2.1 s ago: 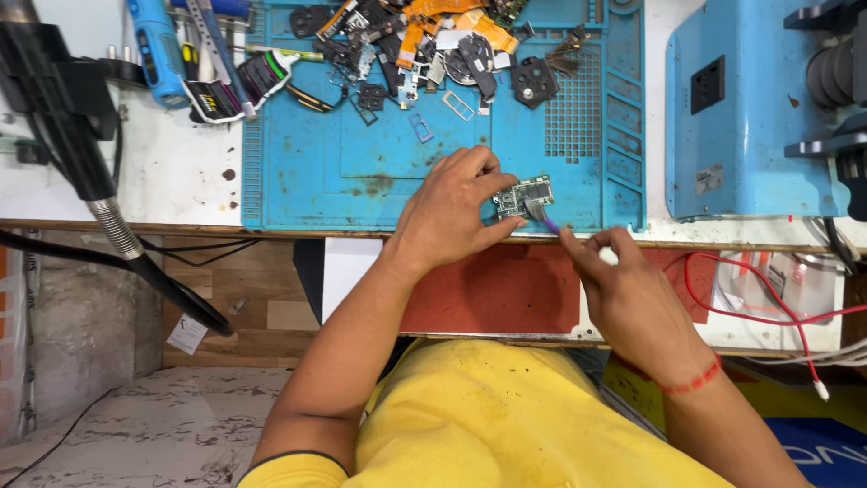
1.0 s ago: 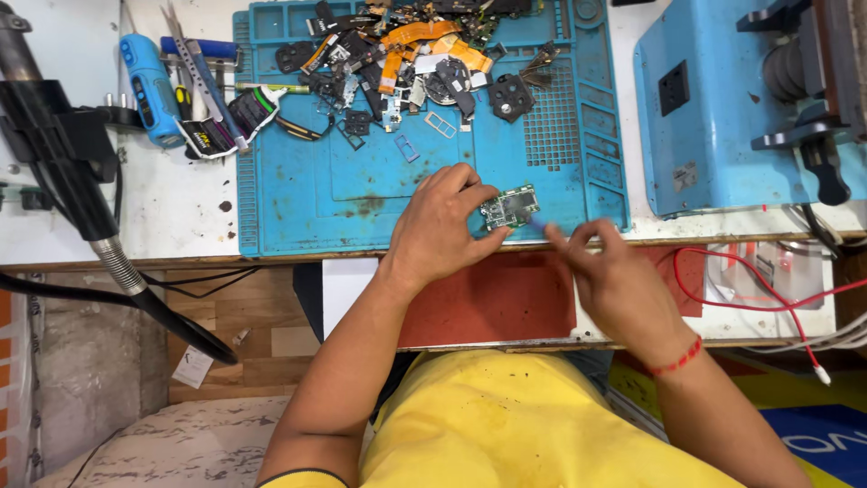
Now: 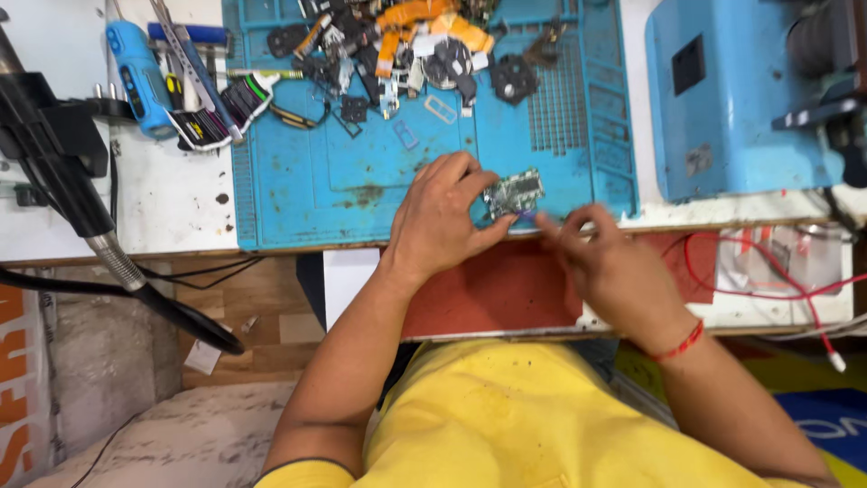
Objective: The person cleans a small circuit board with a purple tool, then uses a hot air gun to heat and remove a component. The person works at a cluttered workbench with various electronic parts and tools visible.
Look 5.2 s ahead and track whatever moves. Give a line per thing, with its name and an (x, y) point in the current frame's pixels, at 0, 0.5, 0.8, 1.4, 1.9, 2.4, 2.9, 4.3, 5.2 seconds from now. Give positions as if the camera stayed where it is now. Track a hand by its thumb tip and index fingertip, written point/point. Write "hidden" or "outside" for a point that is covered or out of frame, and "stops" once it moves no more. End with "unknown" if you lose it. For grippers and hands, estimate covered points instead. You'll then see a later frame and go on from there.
purple cleaning brush: (530, 217) (551, 182) (538, 219) (537, 210) (541, 194) (546, 197) (551, 183) (524, 219) (511, 220)
right hand: (566, 255)/(541, 218) (586, 231)/(559, 192) (580, 266)/(547, 217) (569, 253)/(547, 211) (581, 241)/(554, 203) (583, 244)/(557, 204) (587, 235)/(562, 194) (563, 256)/(537, 219) (566, 258)/(525, 217)

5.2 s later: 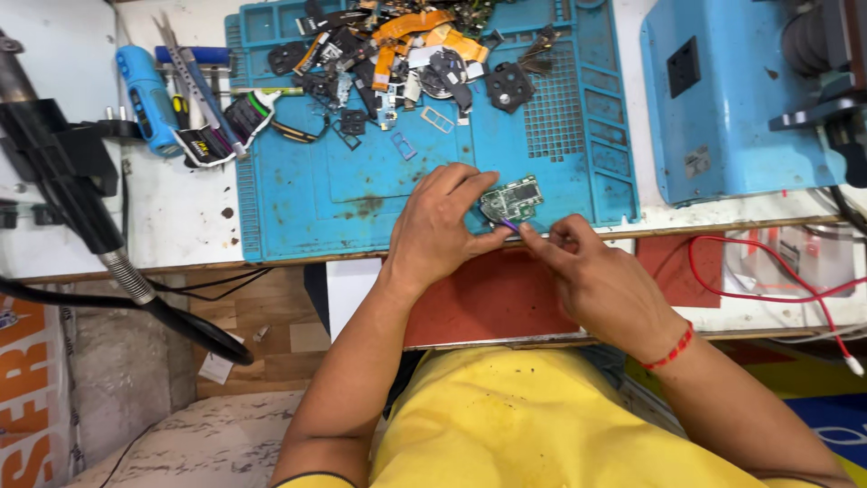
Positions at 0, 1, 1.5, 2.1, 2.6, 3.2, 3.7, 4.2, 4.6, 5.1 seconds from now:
purple cleaning brush: (511, 225) (527, 211) (517, 218) (530, 194) (537, 193) (521, 222) (531, 208) (540, 175) (528, 200) (518, 195)
right hand: (567, 262)/(525, 222) (573, 259)/(537, 210) (557, 252)/(527, 214) (570, 245)/(534, 196) (576, 246)/(541, 201) (566, 251)/(532, 218) (576, 248)/(543, 212) (581, 230)/(549, 181) (573, 256)/(541, 209) (561, 239)/(521, 195)

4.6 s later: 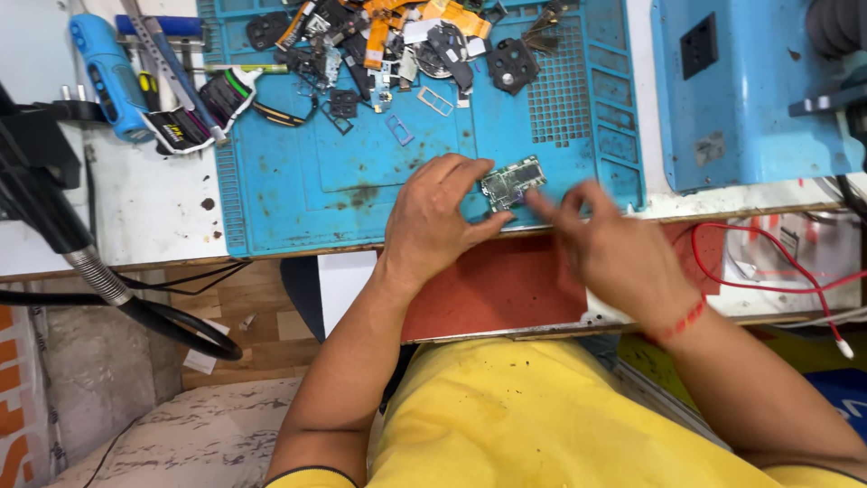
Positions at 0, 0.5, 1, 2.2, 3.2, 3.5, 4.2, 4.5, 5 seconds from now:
purple cleaning brush: (524, 194) (515, 189) (505, 206) (517, 218) (539, 195) (532, 167) (549, 172) (556, 171) (551, 158)
left hand: (504, 218)/(489, 166) (502, 222)/(487, 166) (496, 213)/(476, 154) (500, 222)/(491, 173) (506, 221)/(493, 173) (504, 222)/(494, 174) (510, 218)/(500, 169) (512, 217)/(503, 171) (511, 216)/(499, 165)
right hand: (571, 252)/(538, 204) (560, 236)/(518, 189) (557, 244)/(509, 198) (558, 252)/(531, 210) (573, 244)/(548, 203) (573, 221)/(539, 172) (574, 218)/(552, 165) (579, 223)/(560, 175) (584, 239)/(558, 161)

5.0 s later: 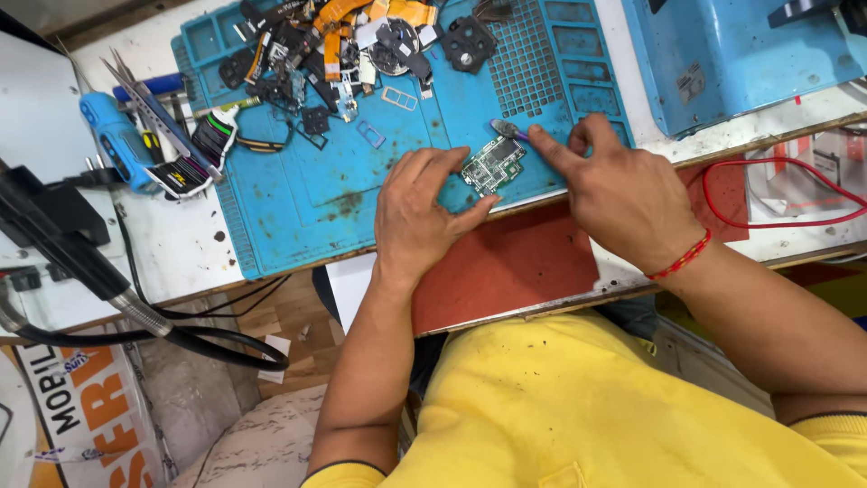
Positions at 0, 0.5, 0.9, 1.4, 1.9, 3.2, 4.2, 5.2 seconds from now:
purple cleaning brush: (520, 136) (512, 170) (519, 148) (519, 158) (509, 177) (507, 156) (517, 176) (493, 198)
left hand: (492, 203)/(466, 154) (492, 201)/(465, 154) (486, 213)/(475, 194) (490, 210)/(448, 163) (493, 215)/(459, 172) (487, 211)/(454, 179) (488, 213)/(454, 179) (480, 207)/(452, 172)
right hand: (571, 213)/(529, 137) (577, 207)/(524, 171) (570, 195)/(528, 149) (568, 209)/(529, 163) (566, 220)/(521, 179) (557, 205)/(516, 163) (557, 219)/(522, 177) (555, 223)/(504, 186)

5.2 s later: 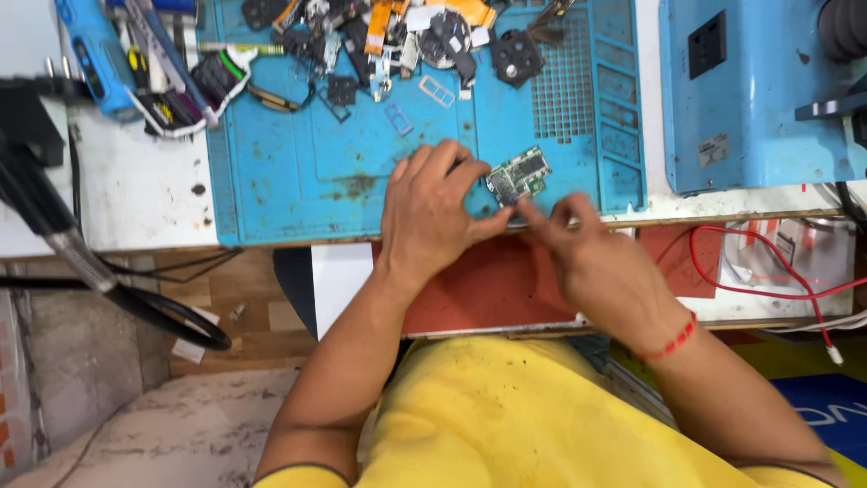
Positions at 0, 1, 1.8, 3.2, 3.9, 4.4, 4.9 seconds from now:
purple cleaning brush: (515, 202) (510, 188) (540, 182) (545, 158) (549, 162) (550, 152) (542, 170)
right hand: (570, 238)/(529, 192) (560, 228)/(515, 183) (573, 237)/(553, 195) (580, 234)/(545, 186) (578, 240)/(549, 190) (588, 212)/(548, 170) (582, 225)/(549, 170)

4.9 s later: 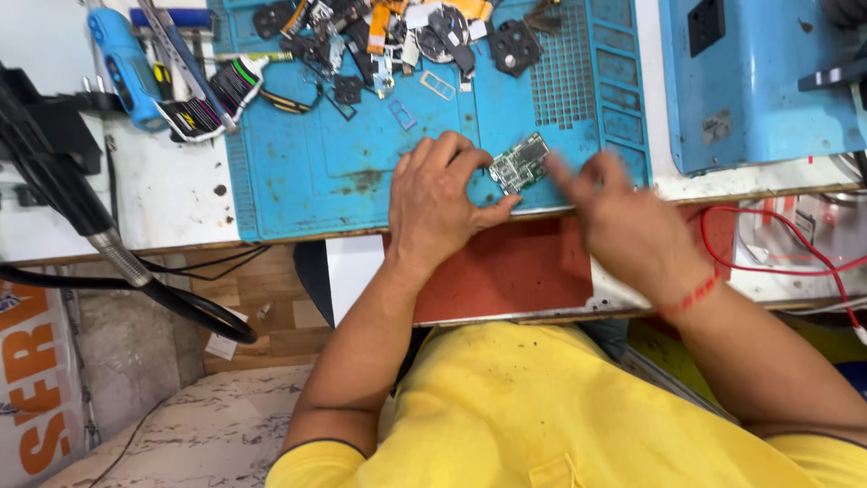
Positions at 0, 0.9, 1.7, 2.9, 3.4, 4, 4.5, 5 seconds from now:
purple cleaning brush: (545, 159) (535, 166) (524, 198) (527, 190) (519, 195) (551, 147) (527, 184) (519, 193)
right hand: (587, 212)/(551, 157) (577, 222)/(540, 164) (590, 230)/(558, 184) (580, 223)/(553, 173) (574, 220)/(544, 177) (584, 205)/(551, 159) (576, 221)/(542, 176) (573, 214)/(532, 173)

